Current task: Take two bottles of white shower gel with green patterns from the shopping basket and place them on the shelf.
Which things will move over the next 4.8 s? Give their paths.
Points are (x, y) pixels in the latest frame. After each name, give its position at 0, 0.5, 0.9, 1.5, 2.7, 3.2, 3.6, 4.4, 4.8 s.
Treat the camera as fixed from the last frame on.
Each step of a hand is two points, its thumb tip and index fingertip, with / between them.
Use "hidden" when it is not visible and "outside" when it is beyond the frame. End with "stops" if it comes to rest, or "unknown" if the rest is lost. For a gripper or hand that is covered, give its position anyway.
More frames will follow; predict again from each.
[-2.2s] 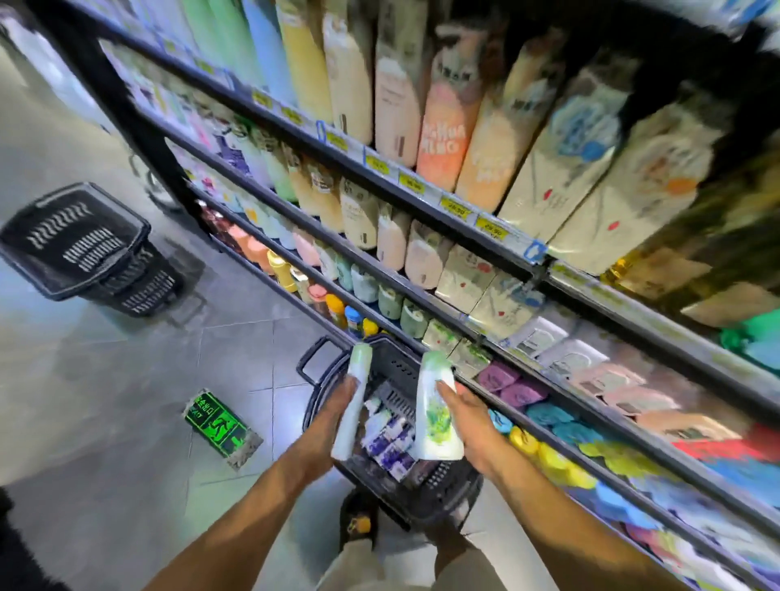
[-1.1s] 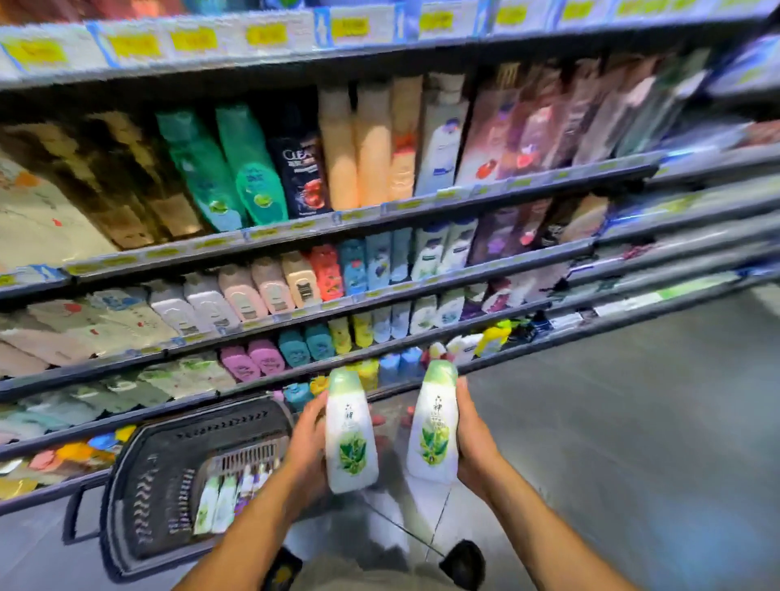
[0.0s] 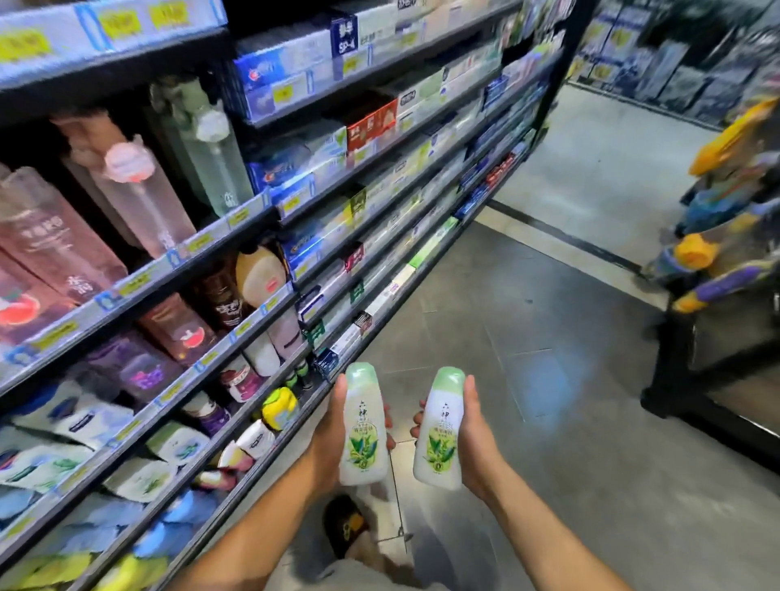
white shower gel bottle with green pattern: (440, 429) (404, 343) (358, 298) (244, 160) hidden hidden hidden hidden hidden
white shower gel bottle with green pattern: (363, 424) (340, 348) (312, 315) (165, 214) hidden hidden hidden hidden hidden
left hand: (345, 376)/(385, 418) (317, 311)/(361, 343) (273, 290)/(325, 306) (55, 150)/(178, 196) unknown
right hand: (463, 375)/(420, 410) (400, 291)/(382, 331) (341, 255)/(338, 294) (191, 88)/(195, 172) unknown

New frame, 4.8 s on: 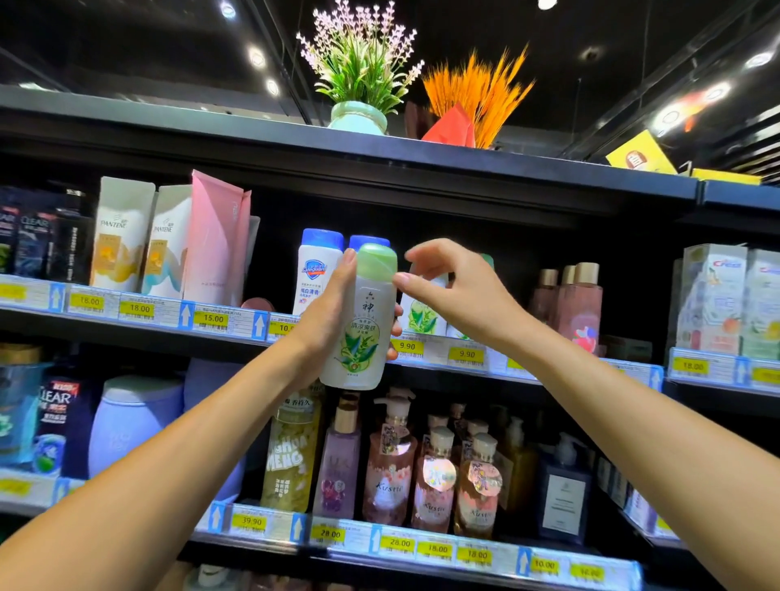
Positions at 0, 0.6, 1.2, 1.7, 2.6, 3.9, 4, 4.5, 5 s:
white shower gel bottle with green pattern: (363, 318) (406, 258) (427, 280) (422, 287) (418, 286) hidden hidden hidden hidden
left hand: (359, 252)/(402, 300) (377, 254)/(388, 248) (372, 379)/(378, 334) (371, 385)/(377, 337) (351, 446)/(358, 387) unknown
right hand: (396, 280)/(408, 262) (411, 232)/(411, 226) (430, 258)/(433, 252) (424, 279)/(439, 260) (437, 359)/(449, 329) unknown

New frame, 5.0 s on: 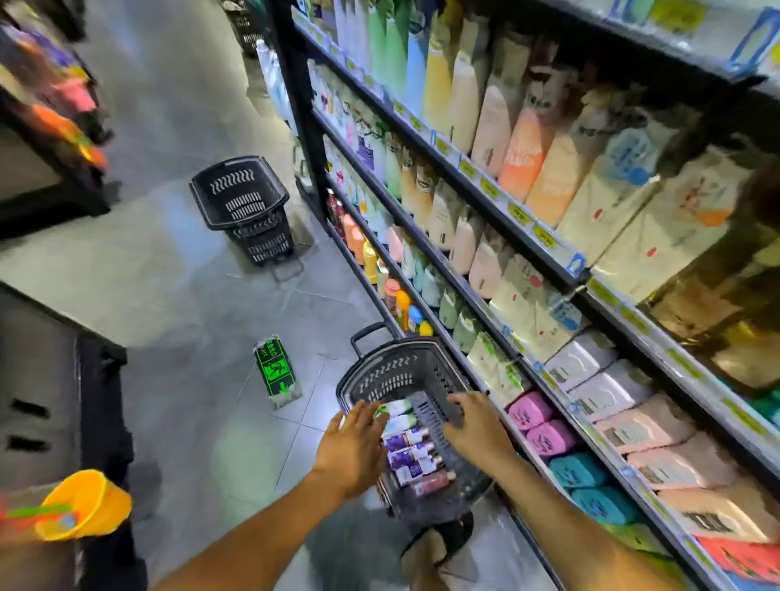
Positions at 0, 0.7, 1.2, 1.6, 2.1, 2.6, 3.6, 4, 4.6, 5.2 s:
white shower gel bottle with green pattern: (394, 408) (394, 408) (394, 408) (381, 409) (392, 414) (382, 386) (346, 385) (346, 384) (328, 332) (342, 338)
white shower gel bottle with green and blue pattern: (400, 424) (400, 424) (400, 424) (400, 424) (400, 424) (400, 424) (384, 419) (390, 409) (364, 340) (383, 345)
left hand: (385, 445)/(385, 408) (374, 415)/(378, 395) (374, 429)/(377, 418) (376, 424)/(377, 417) (376, 423)/(382, 394) (382, 394)/(383, 386) (336, 371)/(353, 385) (344, 373)/(350, 382) (329, 315)/(338, 329) (345, 317)/(359, 327)
right hand: (438, 425)/(445, 406) (415, 422)/(412, 409) (392, 421)/(391, 410) (393, 406)/(391, 403) (389, 405)/(392, 408) (401, 411)/(395, 416) (382, 424)/(385, 412) (384, 398)/(389, 387) (362, 344)/(353, 351) (372, 337)/(371, 339)

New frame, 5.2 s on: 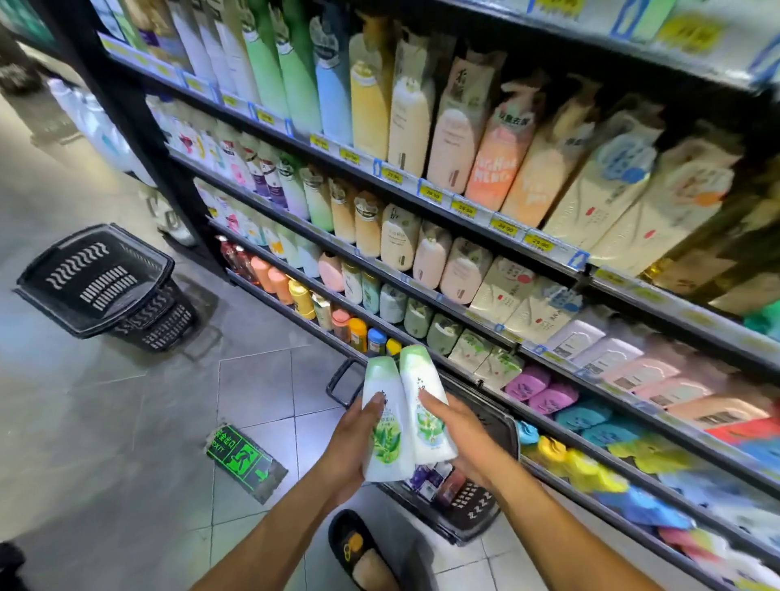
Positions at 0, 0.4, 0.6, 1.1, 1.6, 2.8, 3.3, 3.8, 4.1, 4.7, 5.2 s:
white shower gel bottle with green pattern: (385, 420) (500, 492) (594, 579) outside outside outside outside hidden hidden hidden hidden
white shower gel bottle with green and blue pattern: (425, 405) (584, 507) outside outside outside outside outside hidden hidden hidden hidden
left hand: (381, 398)/(393, 398) (484, 446)/(514, 482) (580, 514)/(607, 569) outside outside outside outside unknown
right hand: (419, 405)/(411, 405) (613, 486)/(560, 487) outside outside outside outside outside unknown

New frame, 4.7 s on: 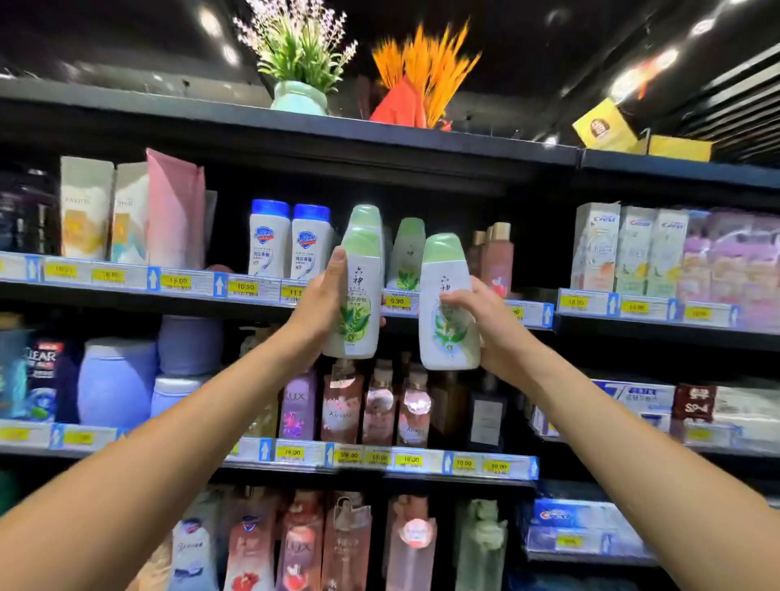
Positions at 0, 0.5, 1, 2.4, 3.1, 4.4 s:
white shower gel bottle with green pattern: (357, 296) (349, 274) (349, 277) (350, 274) (412, 229) (411, 255)
white shower gel bottle with green and blue pattern: (447, 302) (420, 227) (410, 255) (399, 276) (399, 276) hidden
left hand: (341, 245)/(375, 283) (335, 228)/(366, 258) (335, 232)/(369, 265) (329, 228)/(369, 246) (338, 248)/(370, 284) (350, 257)/(372, 292)
right hand: (439, 290)/(435, 283) (419, 229)/(419, 216) (410, 265)/(416, 249) (341, 239)/(347, 218) (412, 198)/(417, 172) (417, 247)/(431, 213)

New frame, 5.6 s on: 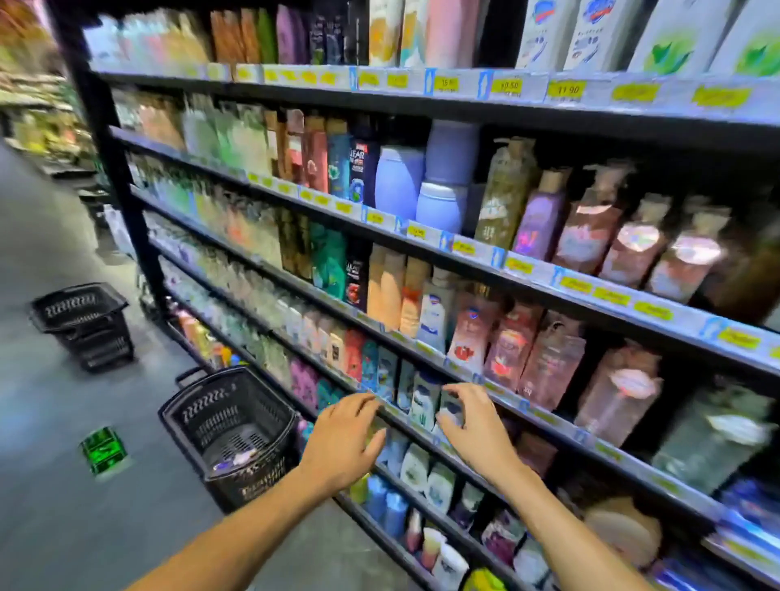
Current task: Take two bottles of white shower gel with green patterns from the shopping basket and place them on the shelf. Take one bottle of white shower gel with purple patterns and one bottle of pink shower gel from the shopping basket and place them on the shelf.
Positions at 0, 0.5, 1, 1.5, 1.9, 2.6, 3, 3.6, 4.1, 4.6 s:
white shower gel bottle with purple pattern: (227, 463) (227, 463) (227, 463) (227, 463) (227, 463) (227, 463) (227, 463) (235, 455) (236, 454) (220, 422)
pink shower gel bottle: hidden hidden hidden (257, 485) (257, 485) (257, 485) (257, 485) (252, 487) (255, 493) (242, 445)
left hand: (379, 439)/(375, 416) (224, 493)/(228, 477) (165, 451)/(170, 441) (165, 378)/(163, 374) (172, 350)/(177, 349) (200, 407)/(205, 401) (218, 451)/(225, 440) (231, 467)/(230, 455) (224, 459)/(227, 456) (218, 426)/(216, 428)
right hand: (433, 422)/(437, 398) (279, 475)/(285, 453) (221, 432)/(227, 416) (215, 350)/(220, 341) (214, 338)/(222, 333) (231, 408)/(236, 409) (244, 457)/(243, 461) (253, 474)/(247, 473) (255, 483)/(251, 487) (239, 432)/(242, 437)

